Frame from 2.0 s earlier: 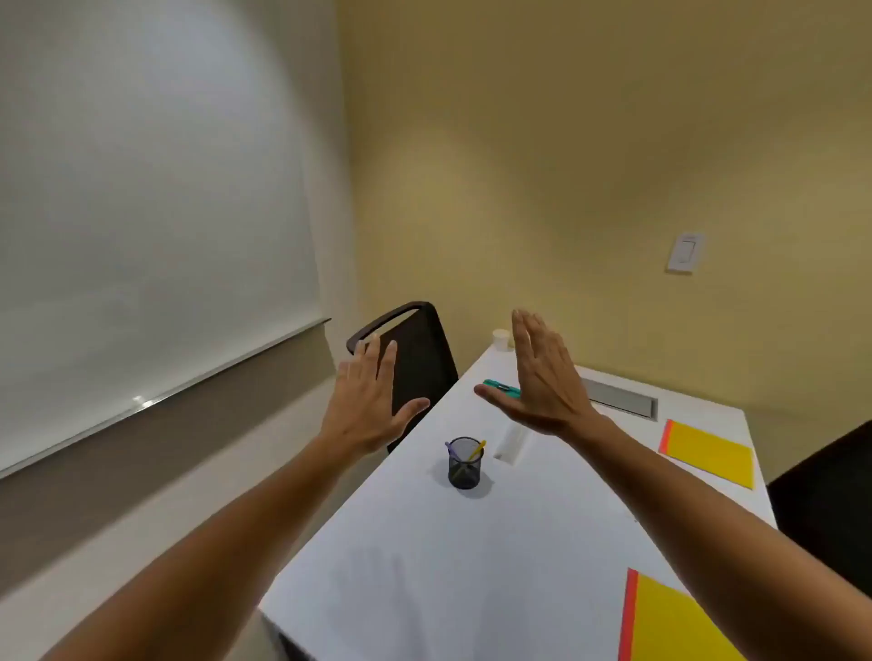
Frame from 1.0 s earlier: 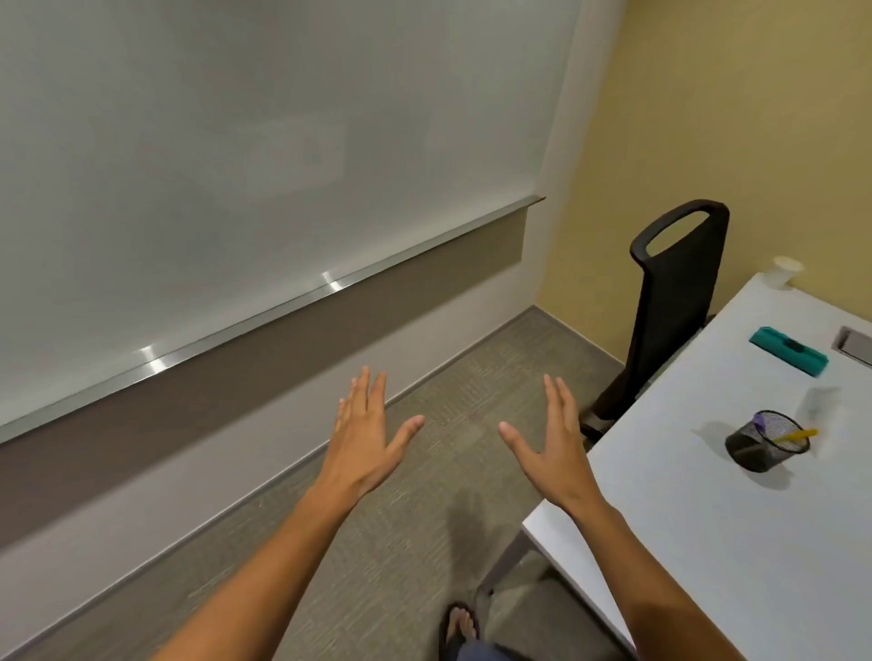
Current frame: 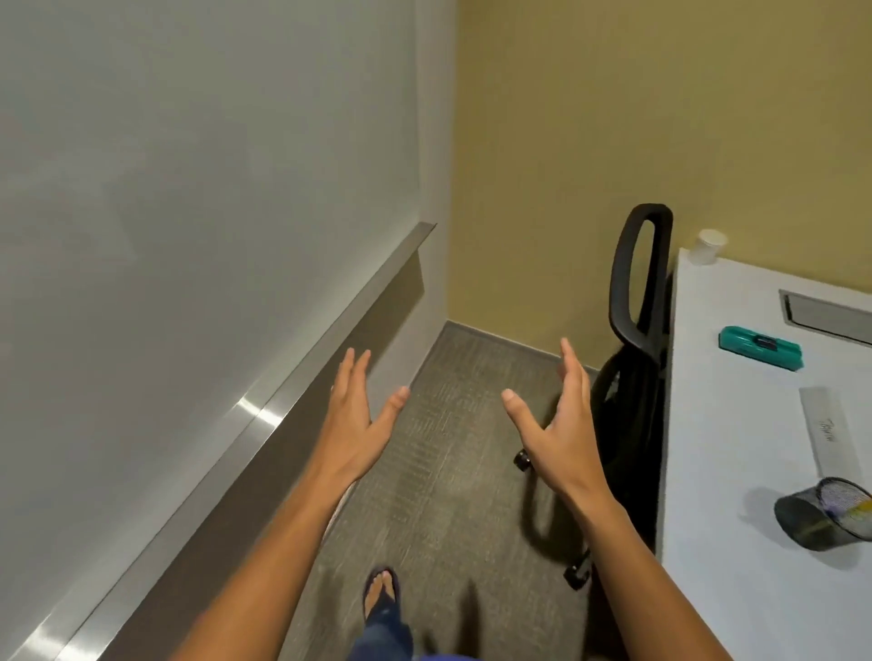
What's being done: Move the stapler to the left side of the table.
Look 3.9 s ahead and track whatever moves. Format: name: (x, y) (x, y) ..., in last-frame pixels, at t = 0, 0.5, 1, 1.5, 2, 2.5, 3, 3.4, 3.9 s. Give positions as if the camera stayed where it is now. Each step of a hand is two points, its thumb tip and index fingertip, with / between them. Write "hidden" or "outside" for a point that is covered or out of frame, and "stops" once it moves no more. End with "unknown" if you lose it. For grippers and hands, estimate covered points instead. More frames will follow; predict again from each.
teal stapler: (760, 348) (760, 348) (760, 348) (760, 348) (760, 348) (760, 348) (760, 348) (766, 344) (752, 370)
left hand: (404, 387)/(366, 347) (499, 260)/(488, 230) (635, 206)/(632, 182) (702, 183)/(714, 169) (732, 213)/(760, 202) (761, 260)/(799, 244) (748, 308)/(778, 304) (738, 323)/(765, 322) (737, 324)/(768, 320)
right hand: (506, 390)/(565, 337) (570, 278)/(651, 248) (700, 249)/(777, 238) (724, 246)/(796, 241) (729, 229)/(799, 234) (758, 242)/(826, 253) (756, 270)/(811, 288) (756, 314)/(804, 334) (762, 338)/(785, 375)

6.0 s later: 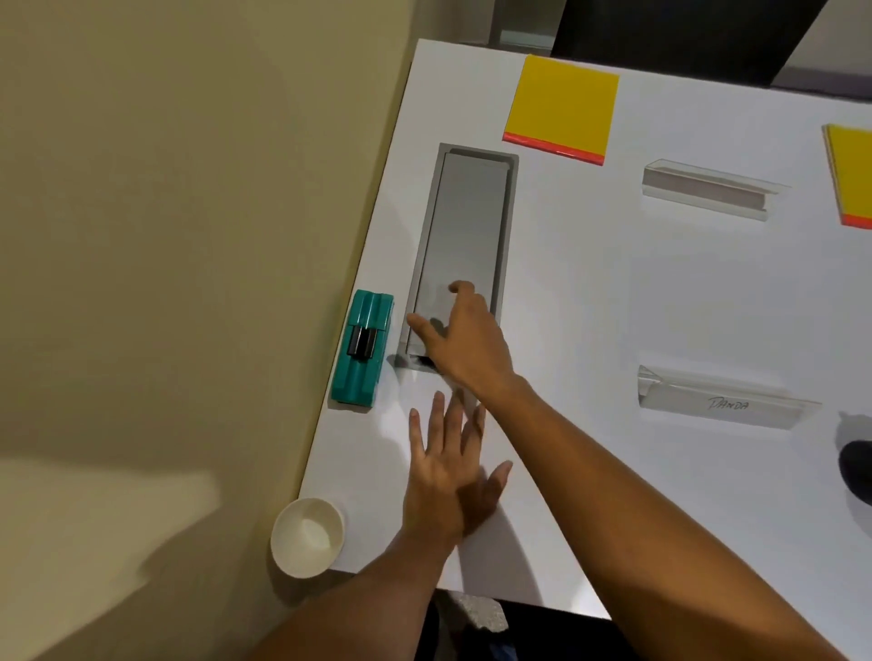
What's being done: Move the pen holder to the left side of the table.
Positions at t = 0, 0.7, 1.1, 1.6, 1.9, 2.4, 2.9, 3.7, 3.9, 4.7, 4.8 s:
black mesh pen holder: (858, 470) (858, 470) (858, 470) outside outside outside (661, 308) (458, 312) (434, 334) (420, 341) (420, 341)
right hand: (406, 312)/(448, 283) (683, 393)/(728, 361) (846, 450)/outside (863, 468)/outside outside outside (666, 332)/(715, 254) (468, 342)/(443, 266) (443, 367)/(410, 294) (468, 382)/(441, 289) (483, 399)/(468, 304)

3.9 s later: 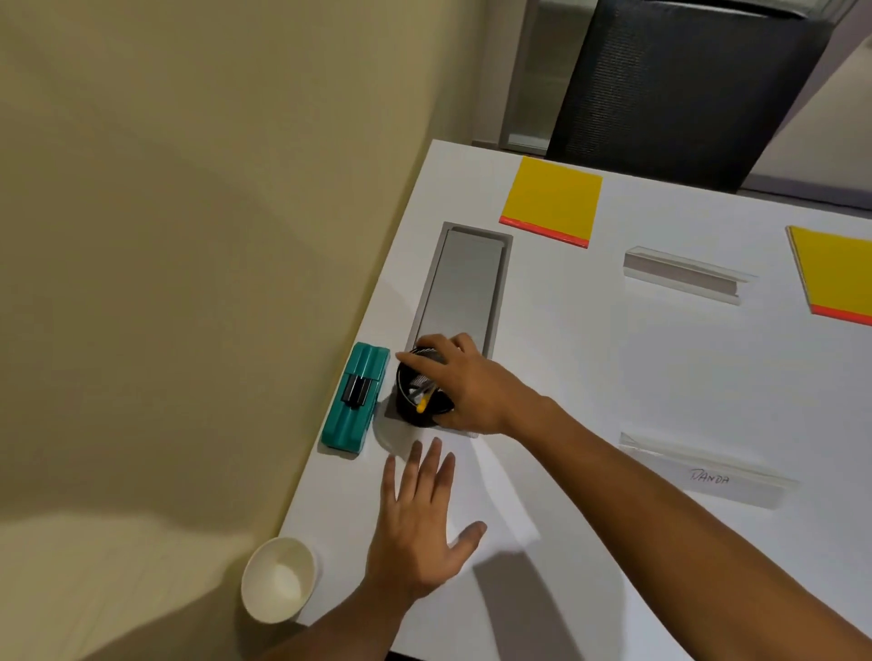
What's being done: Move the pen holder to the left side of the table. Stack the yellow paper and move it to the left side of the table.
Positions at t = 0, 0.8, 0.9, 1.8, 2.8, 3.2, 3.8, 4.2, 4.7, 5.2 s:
left hand: (482, 528)/(450, 457) (482, 524)/(447, 456) (481, 524)/(445, 457) outside/(681, 512) unknown
right hand: (429, 417)/(404, 347) (450, 433)/(430, 343) (463, 450)/(453, 357) outside unknown

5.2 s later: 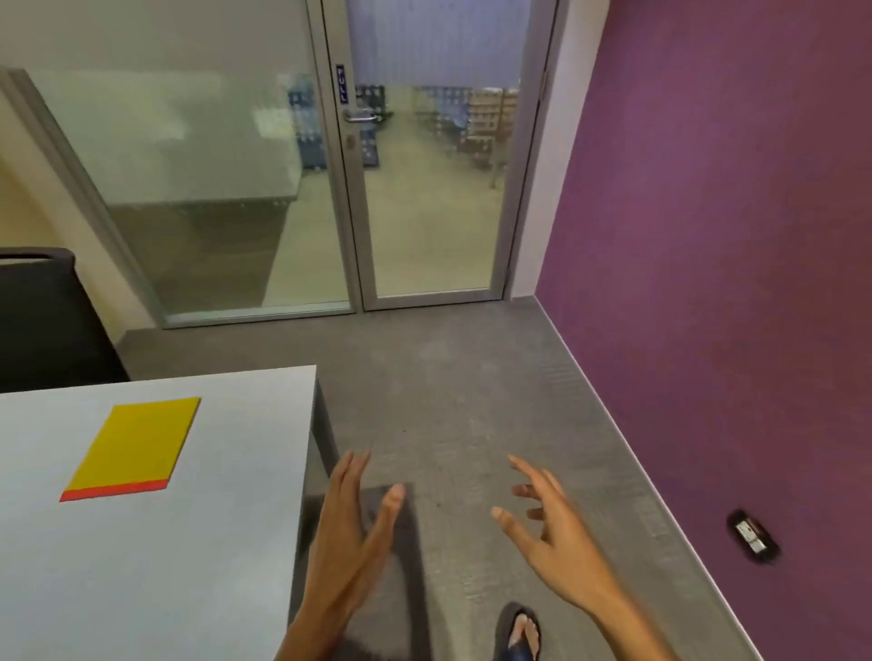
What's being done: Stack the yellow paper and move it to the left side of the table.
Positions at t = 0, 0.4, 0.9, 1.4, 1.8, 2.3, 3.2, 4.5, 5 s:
yellow paper pad with red binding: (134, 447) (134, 447) (134, 447) (134, 447) (134, 447) (143, 441) (140, 398) (190, 253) (143, 214)
left hand: (398, 483)/(364, 446) (366, 375)/(328, 369) (252, 357)/(213, 370) (137, 380)/(105, 408) (126, 412)/(94, 451) (150, 437)/(121, 497) (145, 413)/(128, 420) (163, 240)/(161, 237) (111, 196)/(109, 194)
right hand: (494, 505)/(503, 453) (450, 362)/(442, 329) (302, 341)/(284, 317) (180, 347)/(152, 329) (125, 372)/(90, 368) (150, 408)/(88, 415) (128, 364)/(82, 360) (194, 229)/(186, 228) (146, 193)/(135, 190)

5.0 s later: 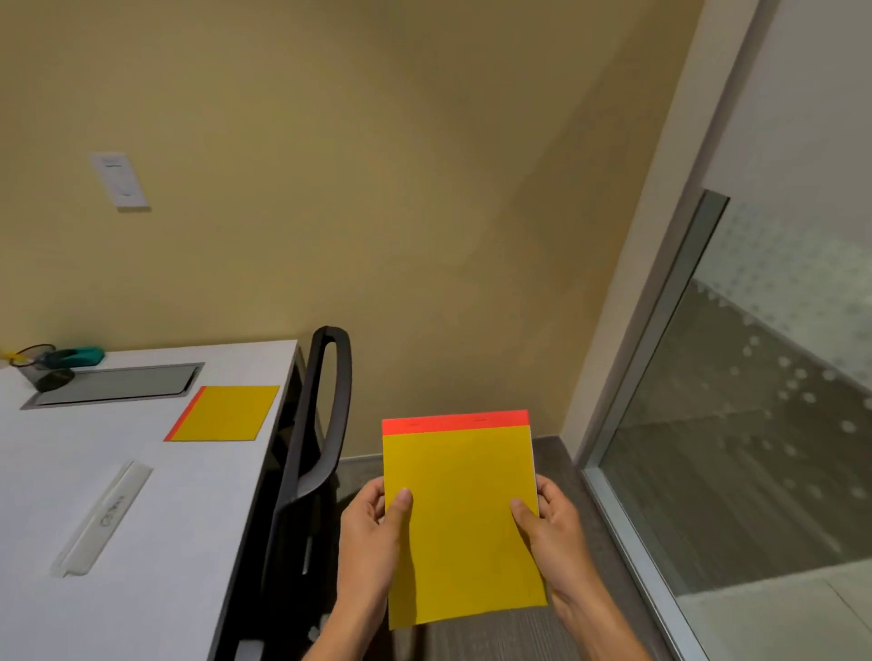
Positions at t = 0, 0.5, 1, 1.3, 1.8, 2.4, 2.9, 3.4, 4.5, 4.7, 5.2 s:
yellow paper pad with red binding: (462, 518) (464, 351) (453, 301) (447, 281) (383, 274) (298, 277) (246, 278) (206, 304) (138, 353) stops
left hand: (405, 487)/(413, 477) (428, 330)/(434, 326) (422, 293)/(421, 288) (409, 272)/(406, 268) (351, 269)/(346, 266) (274, 275)/(268, 274) (239, 306)/(236, 311) (195, 330)/(203, 325) (131, 374)/(126, 365) (139, 374)/(139, 375) (144, 366)/(130, 375)
right hand: (512, 496)/(506, 477) (499, 344)/(495, 334) (475, 295)/(470, 284) (459, 279)/(452, 269) (386, 272)/(377, 258) (293, 272)/(282, 268) (254, 269)/(242, 256) (216, 299)/(204, 290) (149, 350)/(154, 345) (153, 354)/(156, 345) (168, 358)/(158, 345)

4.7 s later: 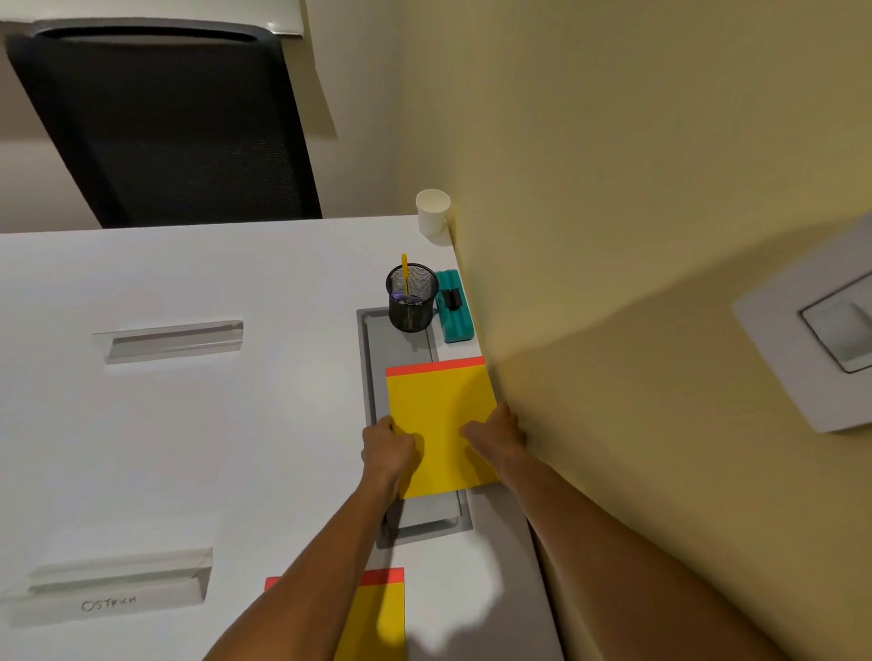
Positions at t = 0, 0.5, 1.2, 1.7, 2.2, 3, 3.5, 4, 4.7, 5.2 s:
yellow paper pad with red binding: (365, 620) (365, 620) (365, 620) outside outside (365, 538) (411, 442) (437, 431) (448, 427) (449, 425)
left hand: (409, 439)/(409, 439) (416, 447)/(402, 429) (292, 599)/(252, 564) outside outside (268, 597)/(275, 576) (329, 468)/(332, 450) (366, 442)/(375, 424) (394, 434)/(405, 439) (407, 441)/(405, 440)
right hand: (463, 429)/(499, 405) (464, 455)/(496, 412) (412, 578)/(435, 537) outside/(412, 646) outside (436, 572)/(448, 525) (464, 457)/(484, 431) (476, 446)/(493, 436) (458, 425)/(490, 417) (454, 428)/(499, 399)

